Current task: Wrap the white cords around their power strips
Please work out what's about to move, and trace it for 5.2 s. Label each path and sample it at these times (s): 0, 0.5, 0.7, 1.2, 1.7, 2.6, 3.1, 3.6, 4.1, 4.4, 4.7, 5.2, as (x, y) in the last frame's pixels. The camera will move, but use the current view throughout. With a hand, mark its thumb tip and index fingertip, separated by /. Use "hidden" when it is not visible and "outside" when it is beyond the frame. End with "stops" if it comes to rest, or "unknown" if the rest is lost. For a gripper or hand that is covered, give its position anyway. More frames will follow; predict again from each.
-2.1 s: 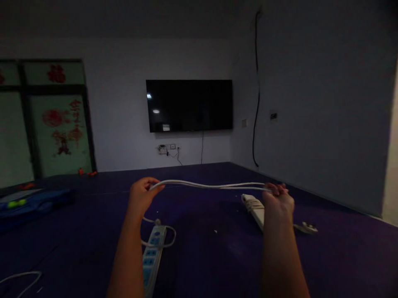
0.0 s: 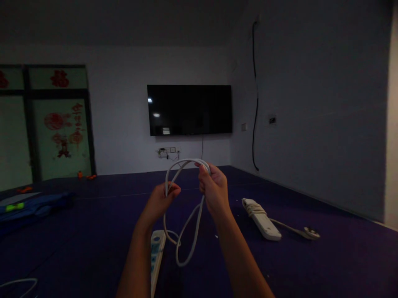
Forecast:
white power strip with blue sockets and cord: (155, 260) (156, 260) (155, 260) (160, 256) (165, 257) (163, 258) (164, 257) (167, 256) stops
left hand: (181, 191)/(179, 193) (159, 175)/(154, 189) (145, 173)/(142, 186) (150, 169)/(154, 184) (149, 171)/(155, 184) (194, 212)/(193, 199) (188, 211)/(191, 208) (189, 216)/(193, 213) (179, 200)/(183, 201) (173, 193)/(177, 190) (176, 189)/(176, 183) (178, 190)/(175, 173)
right hand: (202, 165)/(196, 165) (195, 175)/(196, 177) (191, 196)/(193, 200) (189, 173)/(185, 184) (180, 182)/(165, 197) (210, 174)/(195, 179) (205, 172)/(192, 180) (201, 169)/(187, 181) (191, 171)/(185, 181) (180, 177)/(177, 184) (178, 179)/(173, 187) (175, 190)/(164, 195)

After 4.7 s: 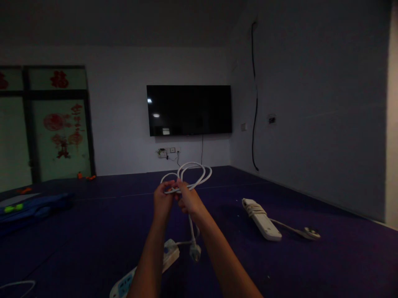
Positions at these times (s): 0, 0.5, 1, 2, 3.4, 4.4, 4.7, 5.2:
white power strip with blue sockets and cord: (167, 257) (165, 256) (161, 259) (161, 260) (152, 266) (145, 272) (148, 270) (150, 267)
left hand: (174, 189)/(175, 183) (176, 190)/(173, 174) (163, 180)/(165, 174) (150, 179)/(148, 172) (137, 178)/(130, 177) unknown
right hand: (176, 180)/(171, 187) (173, 190)/(162, 195) (167, 200)/(158, 208) (163, 198)/(156, 194) (177, 187)/(166, 202) (193, 182)/(182, 197) (203, 180)/(191, 191) (205, 178)/(193, 183)

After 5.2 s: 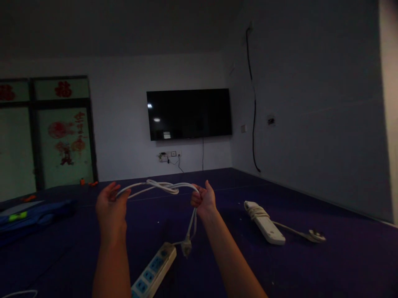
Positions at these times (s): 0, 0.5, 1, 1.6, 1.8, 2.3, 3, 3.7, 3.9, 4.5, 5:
white power strip with blue sockets and cord: (152, 273) (153, 274) (160, 280) (163, 281) (164, 283) (158, 277) (164, 273) (164, 282) (162, 279) (160, 280) (163, 282)
left hand: (131, 187)/(118, 182) (149, 191)/(145, 191) (181, 193)/(179, 194) (189, 200)/(188, 203) (182, 200)/(184, 197) (172, 188)/(172, 194) (202, 209)/(199, 200) (168, 179)/(175, 195) (169, 179)/(172, 195) (165, 176)/(178, 188) (174, 181)/(184, 193)
right hand: (206, 182)/(194, 187) (211, 182)/(199, 181) (199, 177)/(186, 176) (183, 179)/(176, 186) (180, 190)/(178, 189) (182, 212)/(179, 214) (186, 187)/(183, 183) (182, 192)/(177, 191) (182, 191)/(177, 190) (187, 186)/(186, 187) (184, 199)/(180, 196)

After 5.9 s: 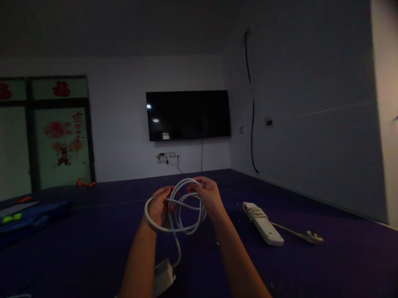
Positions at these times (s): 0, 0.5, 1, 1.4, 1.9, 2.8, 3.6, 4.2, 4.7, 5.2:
white power strip with blue sockets and cord: (159, 280) (161, 275) (161, 274) (160, 281) (160, 274) (129, 282) (127, 287) (122, 296) (126, 292) (163, 288)
right hand: (190, 182)/(190, 183) (170, 210)/(170, 184) (166, 223)/(162, 194) (176, 193)/(182, 180) (187, 181)/(193, 181) (191, 183)/(190, 194) (185, 184)/(184, 179) (186, 190)/(182, 180) (182, 189)/(174, 189) (185, 189)/(175, 186)

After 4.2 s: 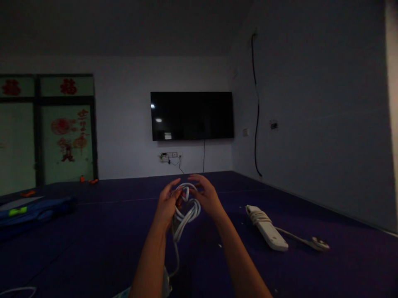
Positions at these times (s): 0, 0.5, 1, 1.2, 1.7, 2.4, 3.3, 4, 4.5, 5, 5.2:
white power strip with blue sockets and cord: (128, 293) (135, 290) (171, 290) (174, 288) (172, 288) (148, 288) (171, 285) (162, 291) outside (129, 289) (88, 268)
left hand: (184, 187)/(182, 180) (186, 186)/(187, 189) (189, 191)/(187, 202) (196, 194)/(197, 203) (206, 227)/(198, 187) (208, 230)/(199, 216) (193, 226)/(190, 231) (174, 261)/(180, 265) outside/(179, 259) (164, 264)/(161, 240) (125, 236)/(120, 225)
right hand: (191, 190)/(187, 181) (188, 189)/(180, 189) (192, 190)/(182, 186) (199, 182)/(190, 177) (204, 176)/(202, 176) (232, 181)/(231, 181) (226, 191)/(224, 192) (207, 203)/(207, 200) (201, 210)/(201, 211) stops

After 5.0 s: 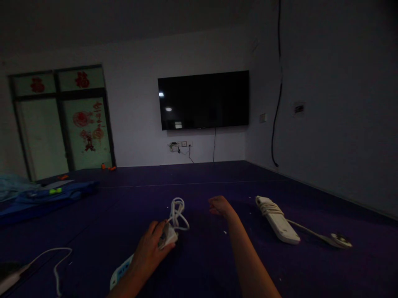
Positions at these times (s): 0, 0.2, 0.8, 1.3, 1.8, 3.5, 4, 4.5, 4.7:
white power strip with blue sockets and cord: (138, 261) (105, 240) (88, 244) stops
white power strip with red switch and cord: (277, 221) (277, 221) (277, 221) (277, 221) (277, 221) (274, 219) (249, 197) (212, 210) (190, 218)
left hand: (170, 243)/(168, 223) (136, 217)/(132, 208) (117, 223)/(114, 219) (160, 180)/(153, 174) (176, 164)/(176, 166) (161, 165)/(164, 168) (171, 166)/(173, 171) (186, 222)/(188, 223) (180, 242)/(189, 237)
right hand: (208, 199)/(208, 201) (209, 197)/(209, 200) (210, 194)/(210, 194) (213, 187)/(210, 188) (213, 185)/(211, 186) (272, 221)/(275, 203) (250, 197)/(251, 191) unknown

